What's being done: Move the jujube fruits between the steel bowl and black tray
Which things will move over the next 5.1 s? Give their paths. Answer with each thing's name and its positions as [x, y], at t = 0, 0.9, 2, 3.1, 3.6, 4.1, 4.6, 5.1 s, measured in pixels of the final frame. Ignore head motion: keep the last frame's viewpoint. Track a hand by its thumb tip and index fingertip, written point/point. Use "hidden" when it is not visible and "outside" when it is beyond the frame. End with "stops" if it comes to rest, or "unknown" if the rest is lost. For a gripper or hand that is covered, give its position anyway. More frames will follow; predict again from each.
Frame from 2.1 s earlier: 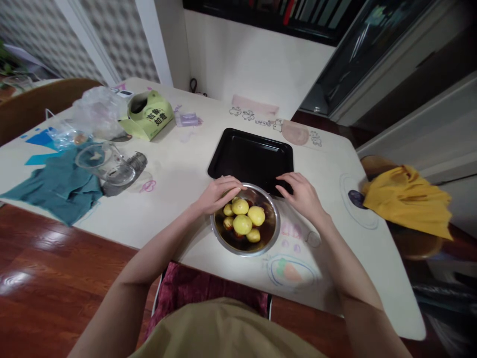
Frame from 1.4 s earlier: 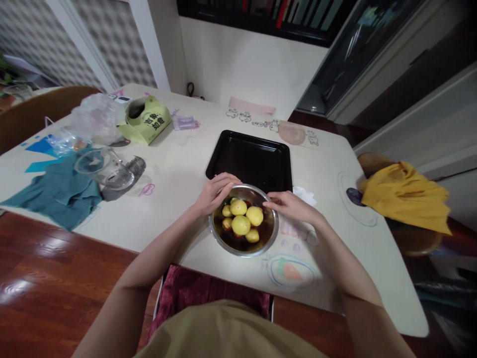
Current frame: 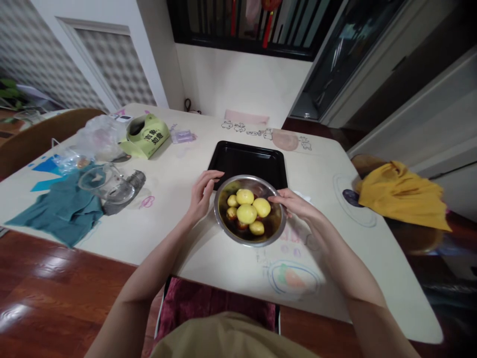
steel bowl: [250, 210] [274, 171] [264, 158] [278, 148] [277, 146] [271, 156] [258, 179] [247, 219]
round pale yellow fruit: hidden hidden [238, 159] [217, 173] stops
oval yellow-green fruit: hidden hidden [246, 168] [227, 183] stops
oval yellow fruit: hidden hidden [262, 173] [250, 186] stops
left hand: [212, 181]/[224, 177] [223, 187]/[230, 176] [246, 209]/[252, 197] unknown
right hand: [265, 199]/[276, 207] [286, 179]/[288, 184] [279, 163]/[276, 161] [293, 160]/[303, 144] [299, 156]/[299, 148] [294, 159]/[289, 161] [277, 173]/[278, 176] [260, 196]/[256, 198]

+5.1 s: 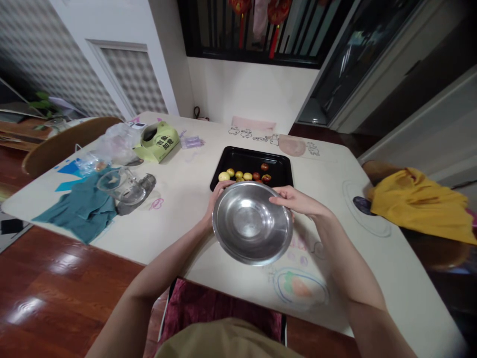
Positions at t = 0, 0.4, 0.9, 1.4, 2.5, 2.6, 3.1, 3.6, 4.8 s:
steel bowl: [252, 223] [251, 248] stops
yellow-brown jujube: [266, 179] [266, 179] [266, 179] [266, 179] [252, 232] [252, 233] [253, 233] [252, 229] [253, 222]
left hand: [225, 190]/[237, 183] [222, 188]/[234, 184] [240, 206]/[246, 202] [246, 212]/[253, 211] [243, 213]/[248, 218] [243, 214]/[248, 220] [242, 217]/[242, 226] [239, 212]/[239, 221] [238, 210]/[241, 218]
right hand: [265, 201]/[262, 203] [257, 220]/[255, 222] [259, 202]/[261, 208] [268, 183]/[261, 174] [256, 236]/[250, 235] [256, 236]/[249, 234] [258, 238]/[250, 237] [256, 233]/[246, 231] [255, 227]/[247, 225]

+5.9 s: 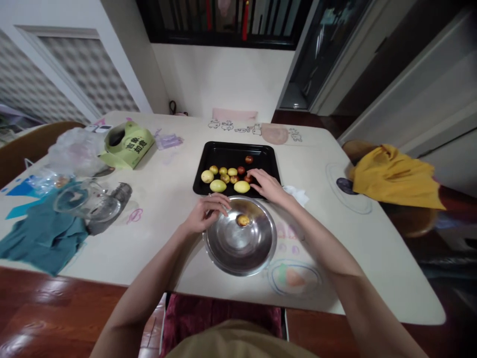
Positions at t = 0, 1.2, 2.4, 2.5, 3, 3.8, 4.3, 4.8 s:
red jujube: [248, 179] [238, 215] [232, 222] stops
red and yellow jujube: [249, 159] [249, 159] [249, 159] [249, 159] [248, 159] [245, 226] [243, 240] [251, 236]
left hand: [223, 211]/[229, 219] [220, 208]/[227, 217] [220, 207]/[231, 210] [221, 209]/[231, 212] stops
right hand: [251, 184]/[245, 180] [233, 225]/[228, 217] [239, 201]/[234, 202] [247, 187]/[242, 187] [251, 165]/[244, 158] [241, 235]/[238, 227] [244, 248]/[237, 244] [252, 239]/[247, 239]

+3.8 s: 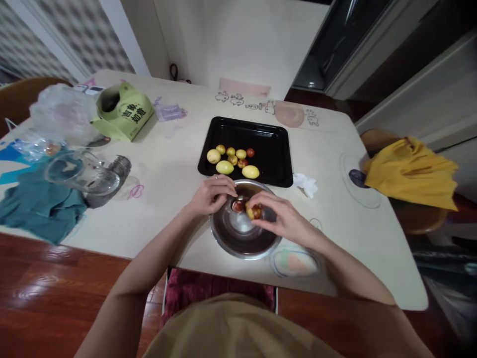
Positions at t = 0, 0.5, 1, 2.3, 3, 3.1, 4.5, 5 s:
red and yellow jujube: [255, 212] [248, 225] [257, 222] stops
dark red jujube: [250, 152] [250, 152] [250, 152] [251, 151] [256, 147] [257, 149] [231, 220] [239, 223]
left hand: [228, 194]/[239, 200] [227, 193]/[237, 199] [227, 192]/[238, 198] [247, 153]/[252, 152] [253, 154]/[258, 148] [254, 156]/[260, 149] [228, 224]/[231, 217] [235, 220]/[247, 202]
right hand: [249, 221]/[246, 212] [249, 232]/[242, 228] [258, 224]/[253, 224] [279, 208]/[265, 199] stops

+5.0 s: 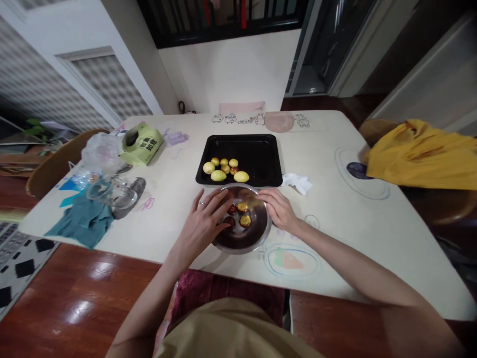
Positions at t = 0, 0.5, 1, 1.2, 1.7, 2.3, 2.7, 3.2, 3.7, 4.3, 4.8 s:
yellow-green jujube: [215, 161] [215, 161] [216, 162] [217, 161] [228, 193] [236, 221] [236, 222] stops
yellow jujube: [233, 162] [233, 162] [233, 162] [233, 162] [233, 162] [233, 162] [233, 162] [233, 162] [238, 163] [251, 168] [240, 215]
left hand: [227, 220]/[234, 202] [213, 176]/[218, 168] [217, 165]/[220, 160] [216, 164]/[220, 160] [231, 197]/[231, 190] [235, 225]/[240, 218] [234, 226]/[239, 218] [240, 238]/[244, 230] [230, 220]/[237, 218] [226, 224]/[234, 223] [227, 225]/[235, 226]
right hand: [267, 205]/[254, 199] [266, 205]/[254, 200] [267, 205]/[254, 200] [266, 205]/[254, 200] [266, 205]/[254, 201] [267, 205]/[254, 201] [267, 205]/[255, 201] [247, 169]/[239, 167] [239, 167]/[235, 164] [250, 174]/[246, 167] [239, 221]/[232, 218]

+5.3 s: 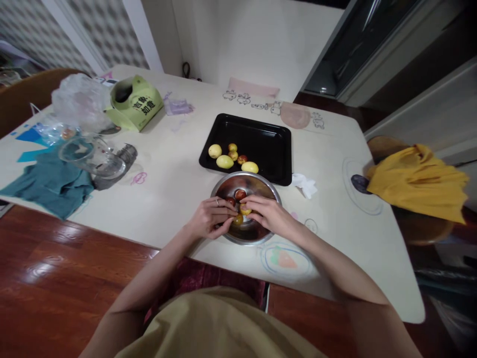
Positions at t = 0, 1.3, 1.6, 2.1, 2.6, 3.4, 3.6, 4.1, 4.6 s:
speckled yellow jujube: [233, 155] [234, 155] [229, 160] [228, 209] [226, 212] [230, 214] stops
mottled red jujube: [242, 159] [242, 159] [242, 159] [242, 159] [242, 159] [242, 159] [242, 159] [241, 156] [256, 199]
left hand: [232, 218]/[240, 222] [232, 160]/[235, 152] [235, 162]/[238, 154] [225, 214]/[232, 206] [226, 213]/[229, 211] [236, 203]/[238, 207] [235, 207]/[237, 213] stops
right hand: [246, 214]/[240, 216] [277, 211]/[260, 203] [276, 212]/[260, 204] [277, 212]/[259, 205] [277, 212]/[260, 205] [264, 175]/[257, 174] [246, 159]/[243, 156] [240, 161]/[237, 154] [257, 206]/[250, 200]

